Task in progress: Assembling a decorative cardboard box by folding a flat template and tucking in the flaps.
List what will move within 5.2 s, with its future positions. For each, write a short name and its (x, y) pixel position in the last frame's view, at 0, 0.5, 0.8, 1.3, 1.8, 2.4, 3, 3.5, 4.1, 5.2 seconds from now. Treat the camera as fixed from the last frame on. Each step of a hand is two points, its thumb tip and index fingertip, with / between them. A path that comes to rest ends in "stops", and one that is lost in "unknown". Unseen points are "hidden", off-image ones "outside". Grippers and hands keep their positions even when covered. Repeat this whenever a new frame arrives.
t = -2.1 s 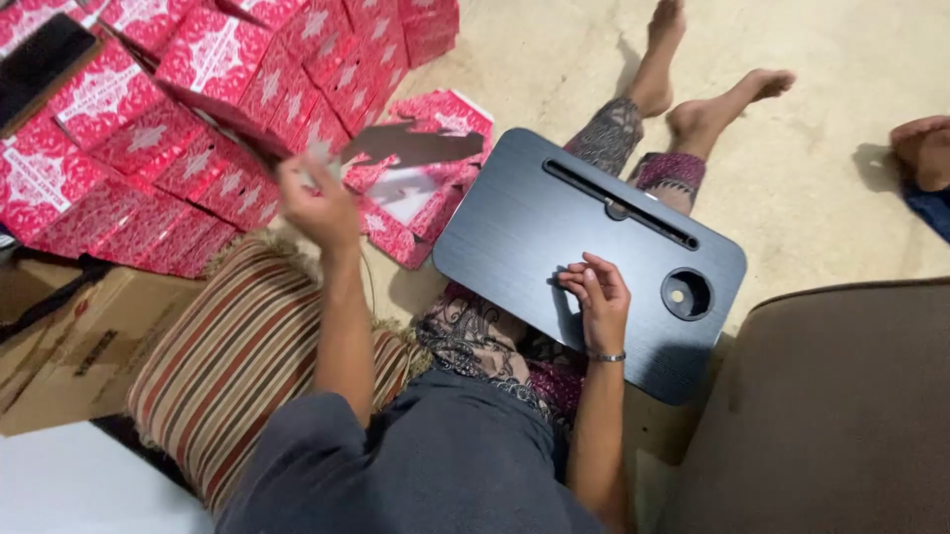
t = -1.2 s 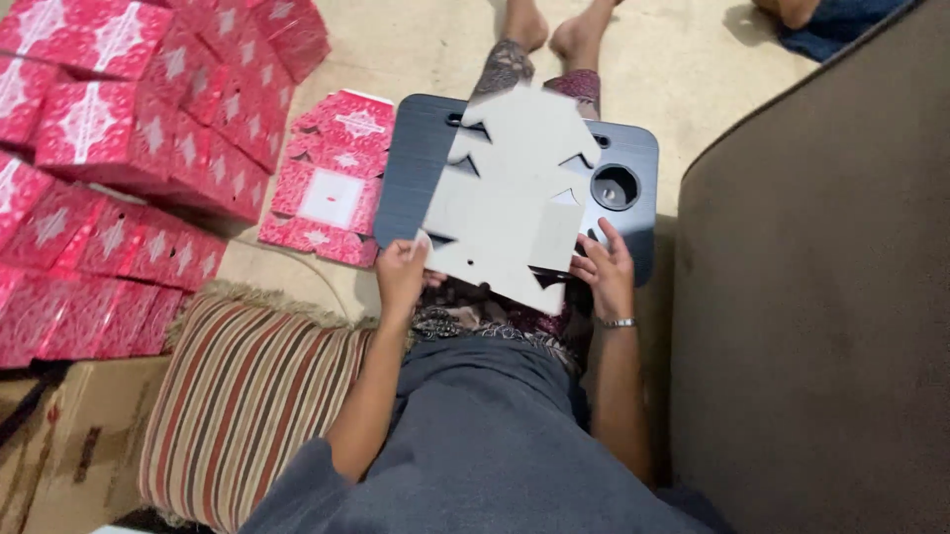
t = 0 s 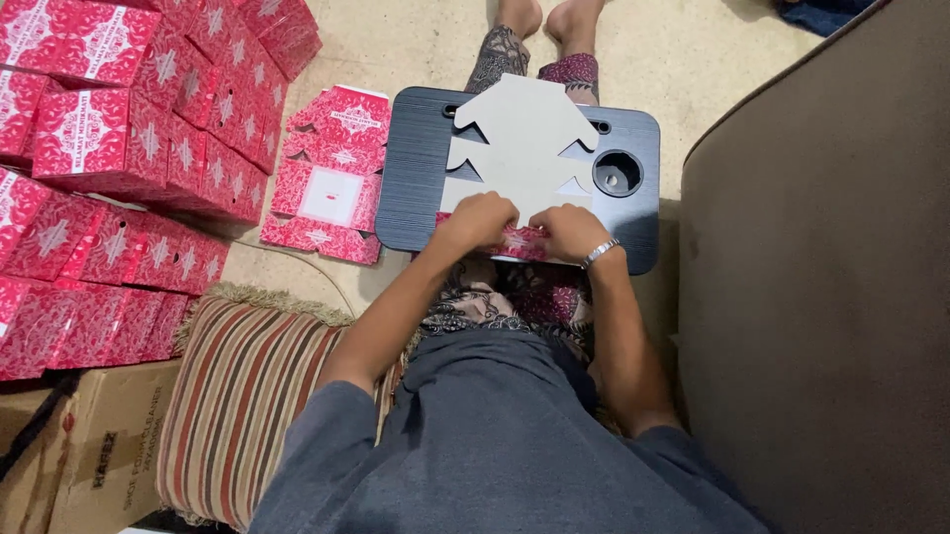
pink patterned cardboard box template with grey back: (520, 175) (512, 171) (507, 165) (495, 155) (490, 146) (505, 169) (512, 180) (506, 189) (504, 197) (503, 208)
left hand: (503, 241)/(511, 227) (509, 240)/(503, 218) (505, 234)/(503, 215) (498, 262)/(499, 241) (506, 232)/(502, 183) (495, 233)/(502, 227) (528, 107)/(515, 57) (521, 222)/(519, 188) (493, 191)/(496, 148) (510, 210)/(487, 157)
right hand: (540, 247)/(531, 232) (528, 240)/(522, 211) (510, 270)/(517, 238) (498, 291)/(502, 250) (502, 278)/(506, 248) (497, 282)/(490, 268) (496, 291)/(491, 253) (495, 282)/(490, 246) (489, 185)/(481, 151) (541, 195)/(537, 161)

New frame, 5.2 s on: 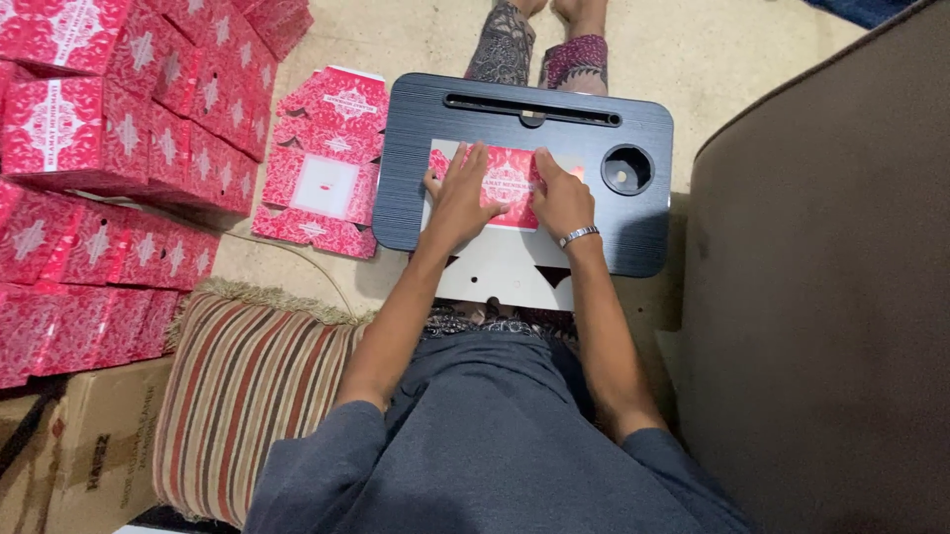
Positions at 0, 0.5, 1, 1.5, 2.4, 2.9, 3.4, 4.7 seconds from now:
pink patterned cardboard box template with grey back: (502, 205) (501, 203) (508, 197) (514, 213) stops
left hand: (509, 208)/(486, 150) (492, 218)/(514, 180) (490, 192)/(519, 178) (502, 248)/(517, 237) (488, 208)/(496, 176) (484, 197)/(492, 171) (491, 195)/(492, 166) (439, 223)/(462, 180)
right hand: (542, 191)/(539, 155) (477, 294)/(472, 269) (508, 273)/(487, 247) (498, 304)/(496, 275) (489, 209)/(492, 175) (482, 191)/(485, 164) (505, 186)/(504, 162) (586, 203)/(607, 157)

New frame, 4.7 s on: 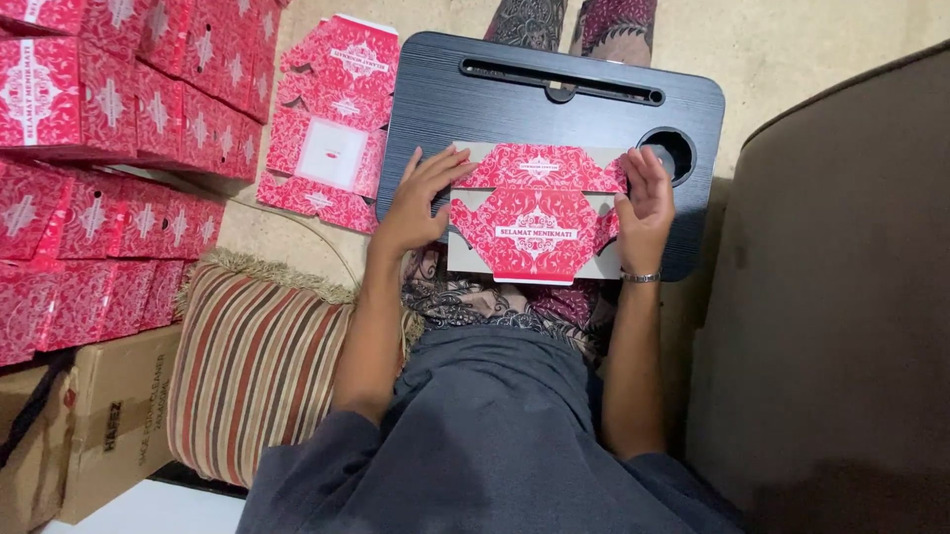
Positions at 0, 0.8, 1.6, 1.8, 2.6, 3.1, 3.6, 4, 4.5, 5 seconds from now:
pink patterned cardboard box template with grey back: (536, 209) (542, 173) (538, 143) (538, 141) (538, 128) (532, 130) (532, 131) (535, 127) (531, 141) (493, 139)
left hand: (450, 212)/(477, 166) (462, 107)/(463, 110) (520, 289)/(549, 228) (505, 264)/(543, 239) (523, 228)/(532, 176) (520, 220)/(516, 183) (491, 238)/(517, 184) (519, 222)/(519, 174) (492, 247)/(506, 251) (492, 271)/(504, 255)
right hand: (615, 200)/(646, 150) (682, 177)/(659, 146) (666, 173)/(642, 151) (671, 175)/(643, 152) (586, 200)/(593, 210) (524, 228)/(531, 238) (575, 228)/(579, 242) (576, 239)/(583, 255) (594, 234)/(584, 263) (578, 233)/(581, 252)

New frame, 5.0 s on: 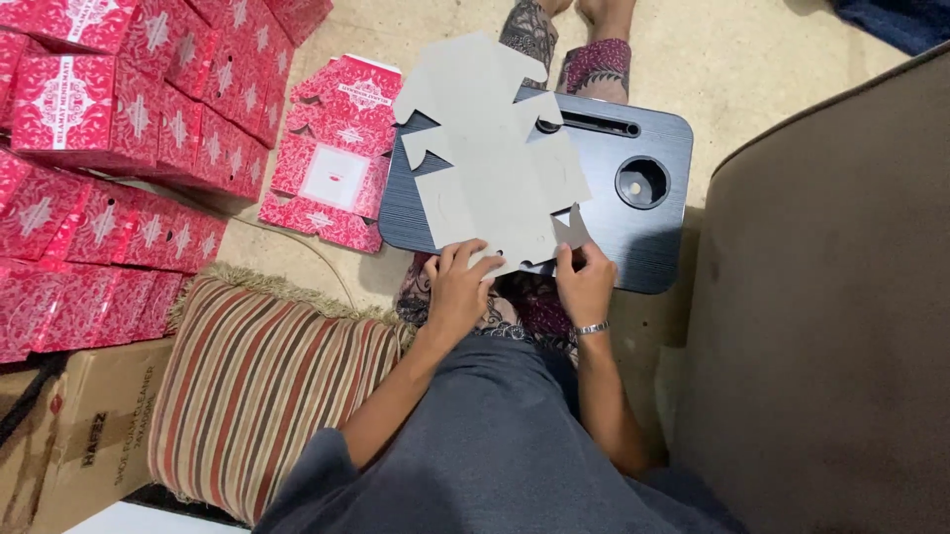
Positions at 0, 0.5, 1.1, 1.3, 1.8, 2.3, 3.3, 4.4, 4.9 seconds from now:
pink patterned cardboard box template with grey back: (490, 160) (493, 149) (531, 142) (530, 138) (528, 135) (495, 134) (490, 133) (503, 147) (505, 148)
left hand: (487, 281)/(498, 266) (488, 266)/(502, 252) (506, 227)/(512, 237) (498, 241)/(502, 238) (549, 227)/(561, 202) (527, 223)/(538, 202) (523, 225)/(538, 200) (522, 259)/(531, 248) (546, 228)/(554, 220)
right hand: (566, 246)/(570, 264) (573, 252)/(565, 261) (581, 246)/(582, 249) (570, 246)/(567, 234) (555, 249)/(548, 236) (535, 243)/(529, 219) (533, 274)/(539, 236) (518, 229)/(530, 201) (524, 243)/(528, 212)

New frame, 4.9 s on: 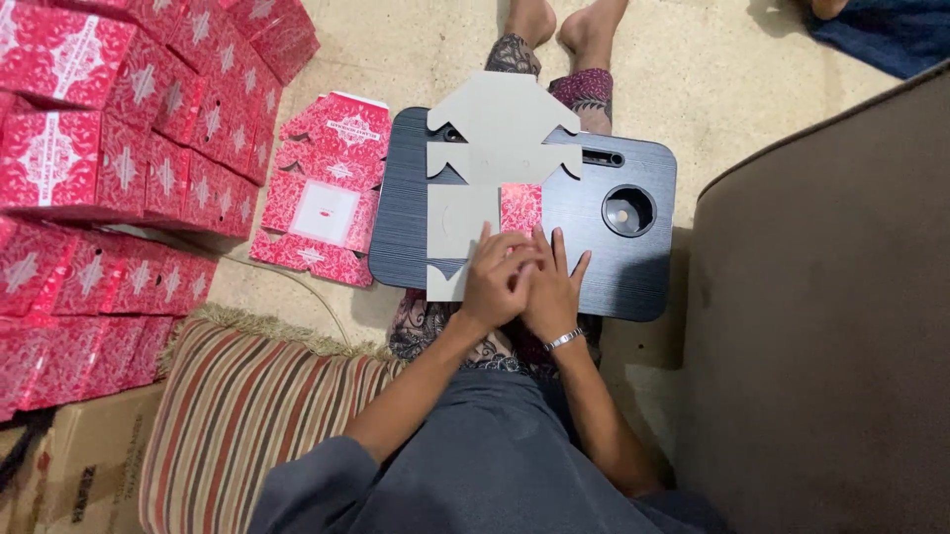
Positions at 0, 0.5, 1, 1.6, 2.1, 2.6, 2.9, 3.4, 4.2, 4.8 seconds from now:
pink patterned cardboard box template with grey back: (493, 185) (492, 187) (490, 187) (490, 187) (491, 187) (488, 187) (494, 186) (495, 207) (496, 250) (503, 243)
left hand: (536, 263)/(544, 256) (539, 238)/(534, 210) (534, 244)/(528, 209) (520, 250)/(526, 208) (521, 254)/(527, 209) (547, 279)/(532, 226) (536, 316)/(544, 263) (546, 314)/(543, 303) (526, 304)/(521, 284) (546, 257)/(538, 224)
right hand: (515, 277)/(518, 246) (525, 289)/(524, 249) (532, 293)/(538, 250) (523, 229)/(538, 198) (524, 214)/(531, 182) (549, 188)/(603, 158) (558, 163)/(576, 155) (571, 177)/(600, 157) (504, 265)/(515, 226) (527, 263)/(538, 232)

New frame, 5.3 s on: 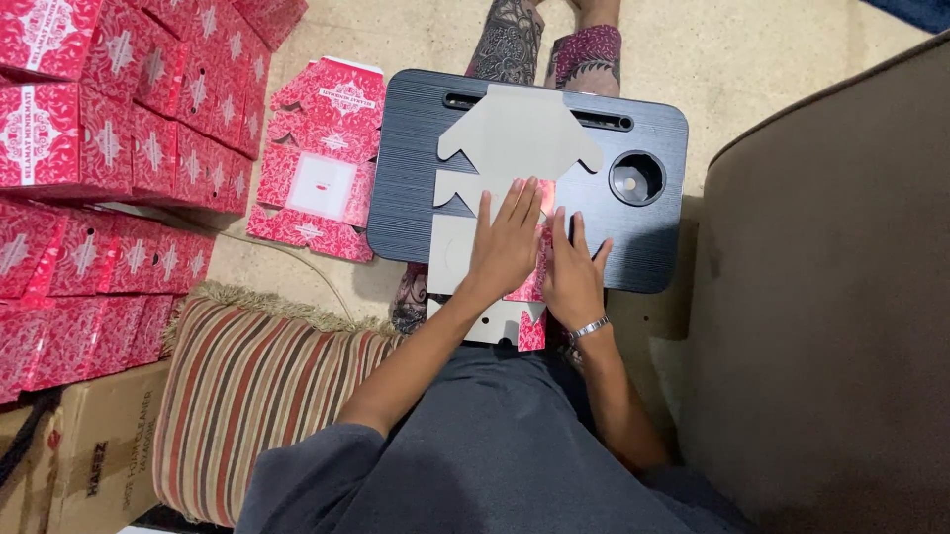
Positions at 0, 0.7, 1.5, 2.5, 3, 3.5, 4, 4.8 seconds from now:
pink patterned cardboard box template with grey back: (502, 215) (501, 216) (504, 247) stops
left hand: (541, 227)/(543, 191) (535, 231)/(540, 191) (543, 261)/(543, 221) (527, 261)/(535, 187) (518, 254)/(537, 185) (525, 262)/(537, 184) (550, 265)/(538, 185) (553, 270)/(540, 204)
right hand: (554, 260)/(557, 210) (546, 226)/(560, 172) (565, 183)/(600, 144) (528, 221)/(542, 187) (525, 237)/(552, 204) (525, 206)/(553, 178) (528, 180)/(552, 152) (523, 181)/(533, 150)

